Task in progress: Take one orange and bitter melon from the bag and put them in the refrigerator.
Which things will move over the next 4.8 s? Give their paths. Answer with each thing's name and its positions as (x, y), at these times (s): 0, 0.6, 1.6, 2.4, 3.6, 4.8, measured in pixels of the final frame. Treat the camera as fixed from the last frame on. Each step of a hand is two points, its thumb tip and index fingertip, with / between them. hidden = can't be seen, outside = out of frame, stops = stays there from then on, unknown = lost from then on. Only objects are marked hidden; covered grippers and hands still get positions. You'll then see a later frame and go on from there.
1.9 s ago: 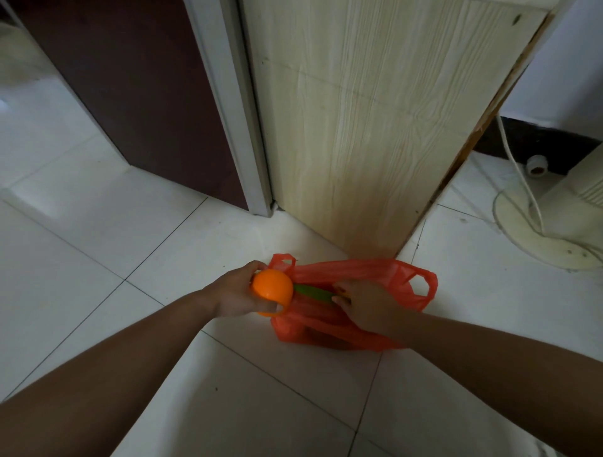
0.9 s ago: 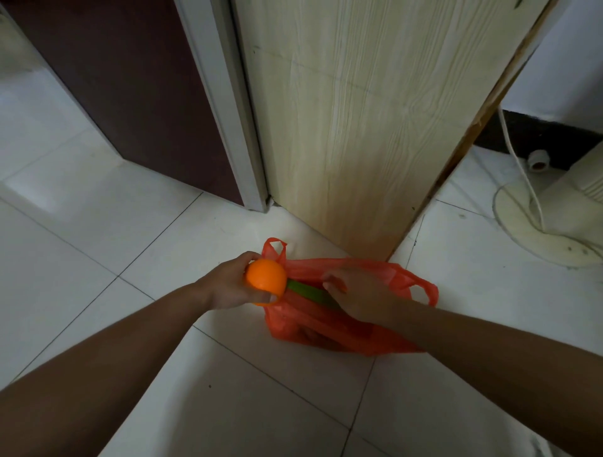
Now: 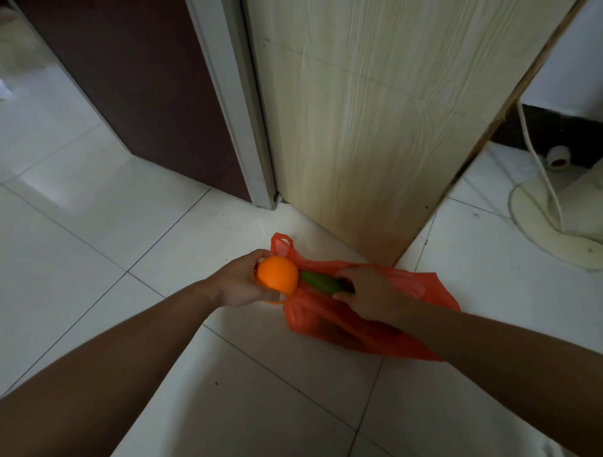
orange: (278, 277) (293, 264) (291, 277) (313, 271) (278, 303) (295, 314)
green bitter melon: (327, 284) (339, 285) (325, 274) (341, 289) (327, 291) (334, 296)
red plastic bag: (358, 315) (372, 321) (360, 306) (365, 319) (355, 314) (374, 329)
left hand: (284, 296)/(277, 255) (302, 286)/(298, 238) (293, 302)/(298, 253) (319, 288)/(313, 245) (278, 324)/(285, 280) (292, 336)/(301, 287)
right hand: (330, 292)/(332, 272) (344, 291)/(341, 273) (320, 268)/(311, 257) (322, 292)/(320, 270) (324, 301)/(325, 273) (330, 296)/(335, 281)

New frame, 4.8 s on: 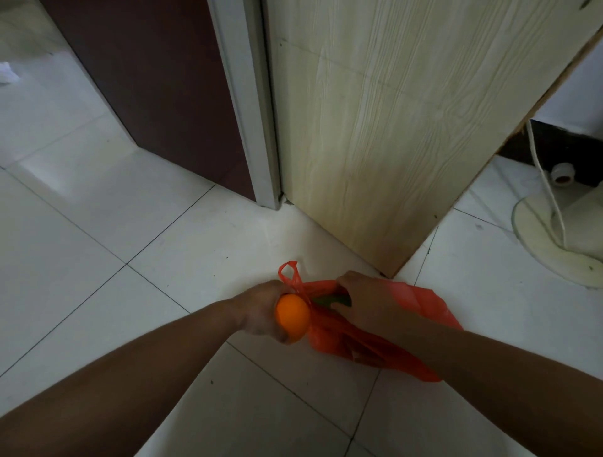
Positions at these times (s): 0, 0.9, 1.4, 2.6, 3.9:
orange: (292, 317) (289, 315) (292, 317) (272, 331) (278, 317)
green bitter melon: (332, 301) (330, 304) (335, 308) (346, 308) (354, 305)
red plastic bag: (371, 335) (369, 340) (375, 345) (379, 349) (385, 346)
left hand: (288, 338)/(299, 290) (283, 336)/(297, 290) (286, 340)/(305, 293) (255, 348)/(310, 290) (268, 337)/(306, 280)
right hand: (328, 300)/(333, 285) (327, 313)/(328, 292) (333, 315)/(325, 293) (342, 311)/(329, 289) (348, 321)/(342, 290)

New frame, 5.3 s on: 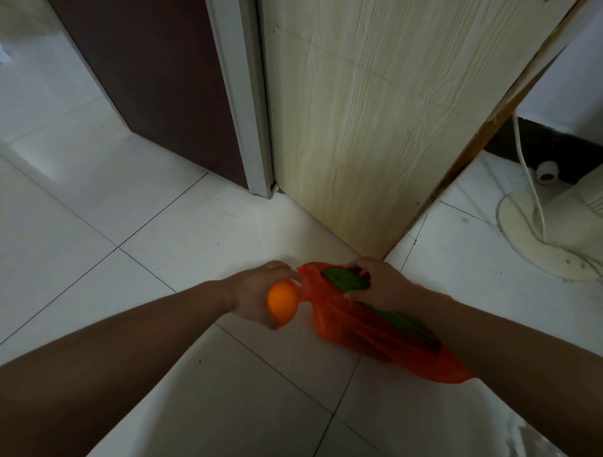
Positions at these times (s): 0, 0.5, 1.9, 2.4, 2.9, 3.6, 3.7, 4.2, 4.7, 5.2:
orange: (282, 302) (296, 293) (297, 304) (285, 298) (271, 282) (268, 288) (270, 286) (275, 252) outside hidden
green bitter melon: (372, 303) (373, 303) (336, 280) (370, 308) (367, 280) (335, 291) (339, 288) (354, 253) (526, 90) hidden
red plastic bag: (373, 330) (377, 332) (377, 339) (372, 335) (363, 319) (350, 331) (352, 330) (341, 283) stops
left hand: (277, 328)/(305, 277) (296, 318)/(310, 269) (295, 328)/(314, 277) (280, 319)/(298, 276) (272, 304)/(281, 254) (269, 311)/(283, 262) (270, 307)/(283, 259) (283, 278)/(286, 226) outside unknown
right hand: (341, 295)/(342, 268) (343, 293)/(344, 266) (327, 280)/(329, 270) (329, 285)/(328, 270) (339, 243)/(339, 230) (332, 309)/(339, 285) (334, 306)/(341, 278) (351, 264)/(359, 234) (512, 118)/(514, 59) unknown

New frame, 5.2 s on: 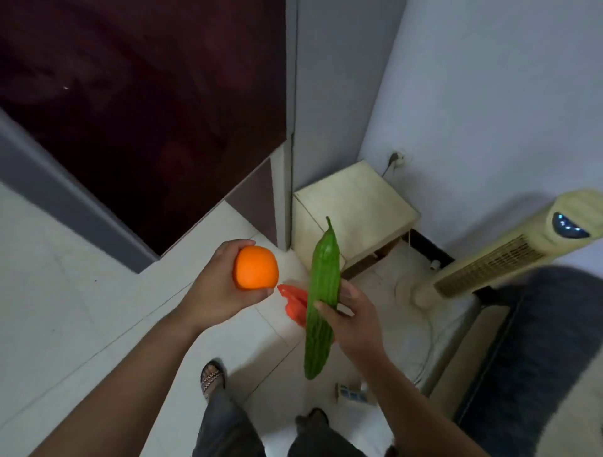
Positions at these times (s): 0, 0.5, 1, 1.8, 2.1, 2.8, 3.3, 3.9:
orange: (255, 269) (109, 418) outside outside outside outside outside outside
green bitter melon: (322, 302) (215, 359) outside outside outside (98, 62) (199, 38) outside
left hand: (272, 290)/(256, 239) (139, 451)/(86, 380) outside outside outside (9, 9)/outside outside outside
right hand: (317, 305)/(320, 286) (195, 391)/(193, 350) outside outside outside (42, 20)/(59, 7) outside outside

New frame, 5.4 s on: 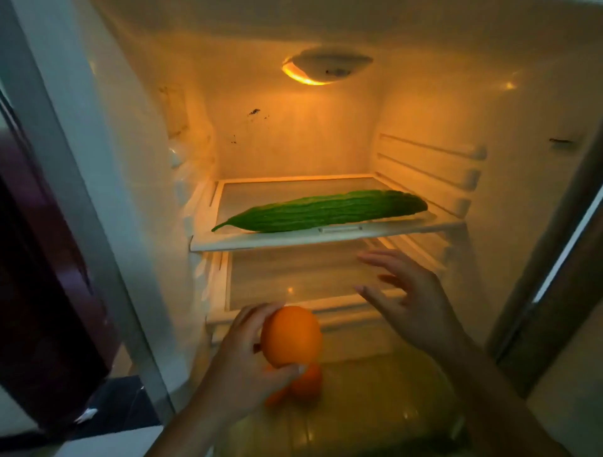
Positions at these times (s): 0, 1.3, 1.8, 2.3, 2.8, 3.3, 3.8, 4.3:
orange: (291, 337) (343, 392) (342, 384) (340, 392) stops
green bitter melon: (322, 210) (322, 210) (322, 210) (322, 210) (322, 210) (314, 214) (313, 209) (345, 195)
left hand: (309, 372)/(287, 303) outside/(285, 430) outside/(285, 429) (295, 412)/(292, 380) (325, 278)/(325, 255) (314, 224)/(318, 198) (320, 221)/(318, 191) (317, 224)/(309, 210)
right hand: (355, 288)/(354, 257) (336, 409)/(346, 374) (332, 398)/(348, 375) (336, 383)/(349, 345) (353, 298)/(360, 262) (360, 218)/(362, 196) (366, 213)/(368, 188) (375, 206)/(381, 183)

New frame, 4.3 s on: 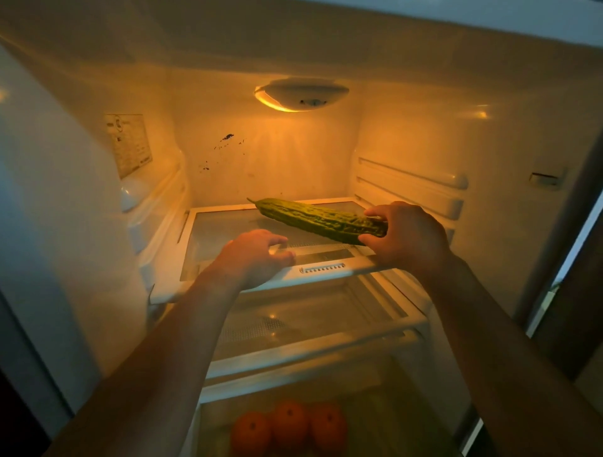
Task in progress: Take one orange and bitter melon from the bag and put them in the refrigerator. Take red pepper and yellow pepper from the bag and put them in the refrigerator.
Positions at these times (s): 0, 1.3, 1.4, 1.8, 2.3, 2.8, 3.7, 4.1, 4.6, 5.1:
green bitter melon: (325, 221) (383, 222) (385, 220) (393, 225) (391, 220) (391, 220) hidden hidden hidden hidden
left hand: (296, 252)/(288, 236) (298, 254)/(286, 247) (298, 255)/(288, 250) (297, 255)/(287, 251) (307, 328)/(301, 286) outside unknown
right hand: (358, 232)/(363, 206) (394, 238)/(404, 216) (402, 238)/(411, 216) (405, 240)/(416, 215) (410, 338)/(420, 301) outside unknown

